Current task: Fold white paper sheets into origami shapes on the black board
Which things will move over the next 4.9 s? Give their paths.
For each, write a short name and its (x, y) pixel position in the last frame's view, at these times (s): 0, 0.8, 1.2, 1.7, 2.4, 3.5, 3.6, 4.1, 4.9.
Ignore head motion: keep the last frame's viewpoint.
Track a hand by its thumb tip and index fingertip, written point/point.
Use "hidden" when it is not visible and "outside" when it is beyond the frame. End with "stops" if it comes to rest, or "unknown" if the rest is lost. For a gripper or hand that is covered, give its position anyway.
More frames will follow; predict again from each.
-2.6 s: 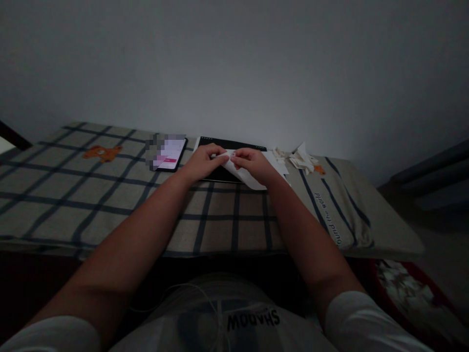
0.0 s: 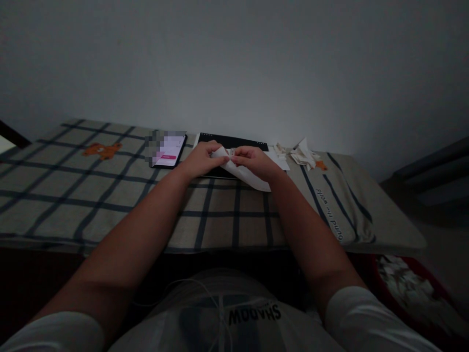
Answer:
white paper sheet with punched edge: (244, 171) (244, 173) (244, 173) (243, 172) (243, 171) (243, 172) (243, 171) (241, 171) (239, 162)
left hand: (228, 159)/(226, 160) (229, 160)/(225, 161) (227, 160)/(224, 160) (228, 162)/(224, 162) (229, 164)/(226, 163) (228, 165)/(225, 163) (228, 166)/(226, 164) stops
right hand: (230, 160)/(233, 162) (231, 163)/(233, 163) (231, 163)/(231, 162) (230, 164)/(232, 164) (231, 166)/(232, 166) (231, 166)/(231, 167) stops

